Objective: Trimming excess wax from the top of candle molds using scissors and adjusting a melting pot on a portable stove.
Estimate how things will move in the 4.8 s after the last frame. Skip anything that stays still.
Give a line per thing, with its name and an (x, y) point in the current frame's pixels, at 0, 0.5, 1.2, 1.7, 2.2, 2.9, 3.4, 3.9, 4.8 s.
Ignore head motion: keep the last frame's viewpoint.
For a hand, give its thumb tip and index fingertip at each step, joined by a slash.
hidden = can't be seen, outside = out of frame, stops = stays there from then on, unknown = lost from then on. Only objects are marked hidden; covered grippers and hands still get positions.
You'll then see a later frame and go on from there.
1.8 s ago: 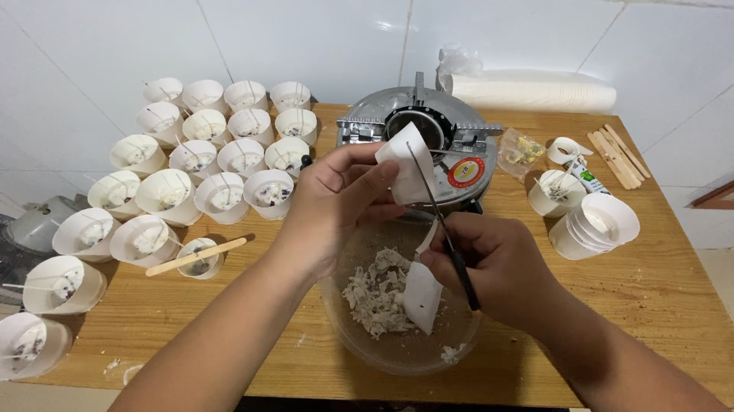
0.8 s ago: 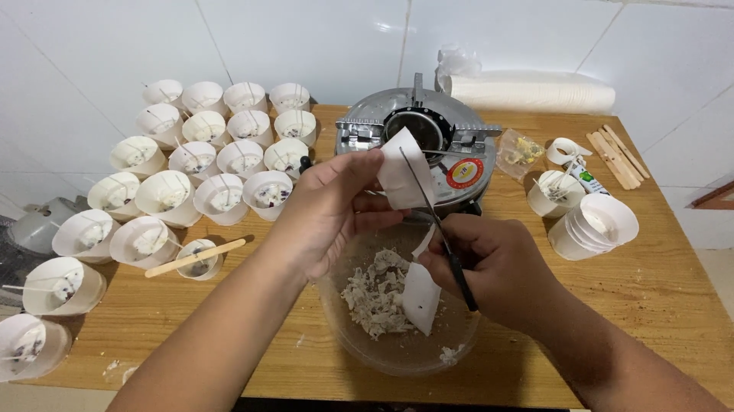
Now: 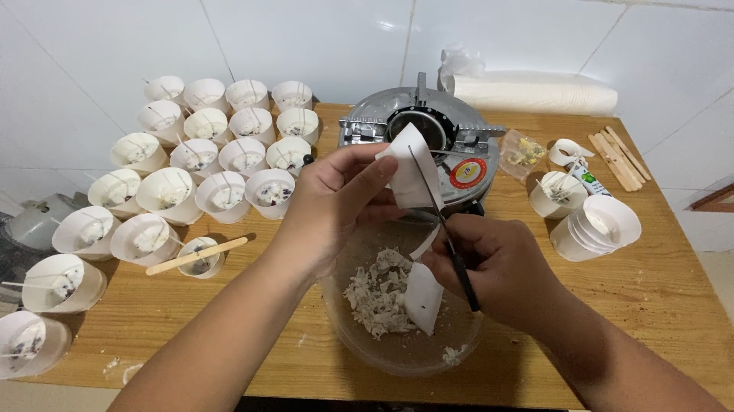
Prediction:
left hand: (390, 163)/(397, 153) (394, 169)/(399, 156) (396, 169)/(402, 158) (396, 170)/(401, 159) (397, 170)/(402, 157) (402, 176)/(407, 162) (398, 171)/(398, 166) (395, 169)/(405, 162) (399, 173)/(410, 165)

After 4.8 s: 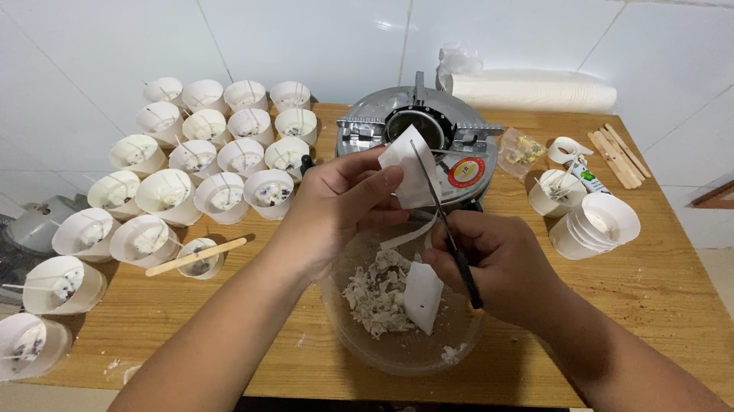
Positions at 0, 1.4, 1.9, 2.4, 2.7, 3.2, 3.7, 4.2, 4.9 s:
left hand: (396, 173)/(407, 165) (391, 169)/(399, 135) (387, 160)/(396, 170) (394, 169)/(401, 150) (394, 170)/(400, 155) (391, 170)/(391, 141) (396, 174)/(396, 146) stops

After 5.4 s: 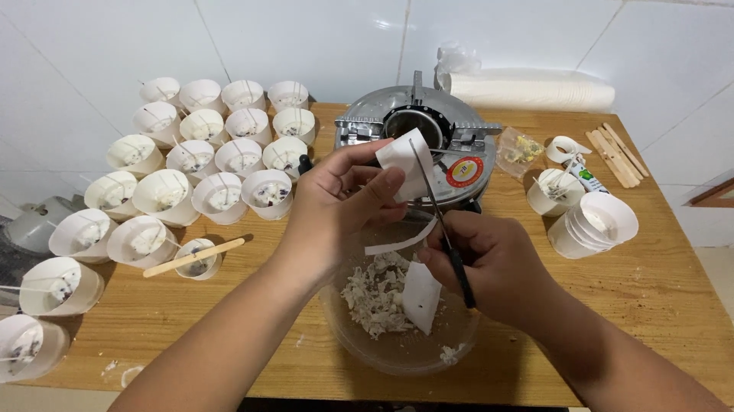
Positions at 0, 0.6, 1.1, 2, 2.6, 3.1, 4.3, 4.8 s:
left hand: (395, 175)/(395, 150) (384, 163)/(390, 148) (392, 171)/(394, 155) (401, 180)/(392, 148) (396, 177)/(380, 135) (383, 168)/(379, 130) (389, 172)/(380, 133) (398, 177)/(389, 141)

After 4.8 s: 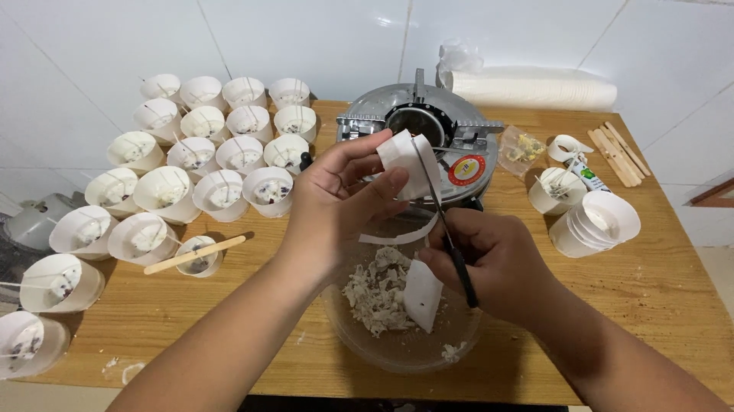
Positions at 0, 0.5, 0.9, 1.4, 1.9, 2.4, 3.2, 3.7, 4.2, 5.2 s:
left hand: (401, 175)/(391, 138) (401, 176)/(386, 135) (404, 181)/(388, 135) (404, 181)/(386, 135) (409, 189)/(392, 139) (409, 185)/(392, 139) (411, 190)/(399, 144) (415, 195)/(402, 150) (413, 192)/(398, 149) (404, 179)/(397, 143)

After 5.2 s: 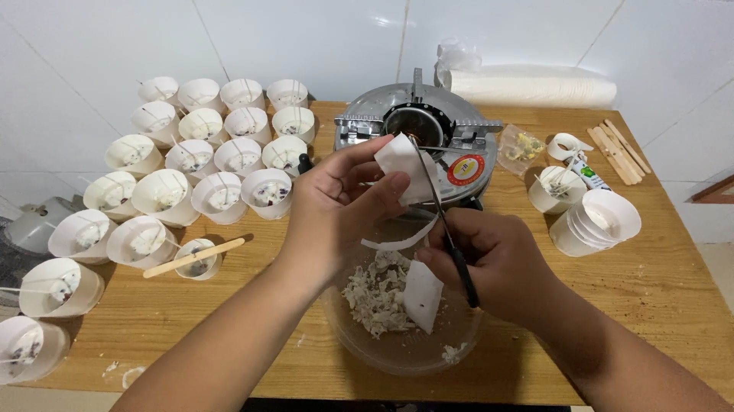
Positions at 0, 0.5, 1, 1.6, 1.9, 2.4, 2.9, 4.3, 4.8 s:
white paper cup candle mold: (406, 169) (412, 174) (413, 173) (413, 175) (417, 179) (416, 178) (423, 187) (392, 163) (353, 130)
black-handled scissors: (444, 222) (446, 222) (447, 221) (448, 222) (449, 221) (449, 221) (454, 221) (527, 204) (554, 215)
left hand: (401, 179)/(394, 143) (407, 185)/(401, 144) (406, 184)/(400, 149) (406, 184)/(399, 149) (411, 188)/(405, 154) (410, 187)/(406, 151) (419, 198)/(412, 159) (350, 174)/(381, 130) (356, 150)/(341, 95)
right hand: (423, 253)/(449, 262) (424, 256)/(449, 263) (424, 252)/(443, 260) (427, 253)/(449, 261) (429, 255)/(448, 261) (428, 252)/(447, 258) (435, 256)/(451, 261) (519, 245)/(576, 233) (534, 253)/(566, 233)

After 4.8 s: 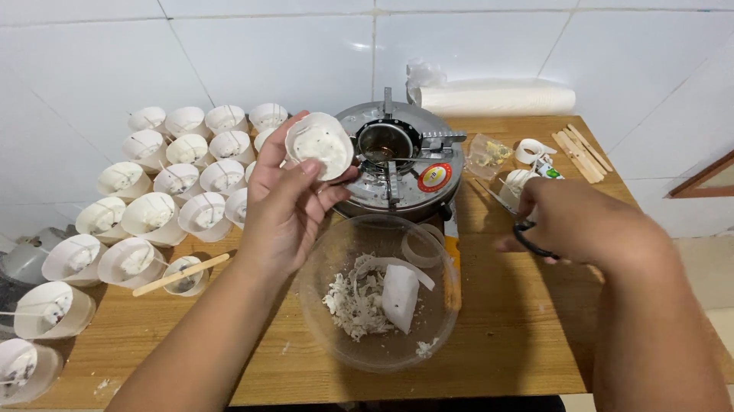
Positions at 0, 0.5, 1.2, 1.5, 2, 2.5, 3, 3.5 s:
white paper cup candle mold: (319, 147) (335, 163) (353, 176) (364, 183) (393, 218) (390, 217) (349, 176) (360, 190)
black-handled scissors: (512, 214) (486, 233) (468, 233) (472, 240) hidden hidden hidden hidden
left hand: (320, 165)/(307, 117) (336, 186)/(330, 129) (373, 211)/(348, 139) (376, 218)/(360, 152) (395, 247)/(400, 193) (390, 244)/(397, 188) (363, 207)/(342, 146) (380, 239)/(360, 163)
right hand: (497, 250)/(526, 230) (506, 256)/(515, 272) (481, 262)/(488, 256) (473, 213)/(489, 222) (409, 228)/(410, 222) (410, 235)/(394, 212) (412, 226)/(419, 232) (377, 266)/(387, 258)

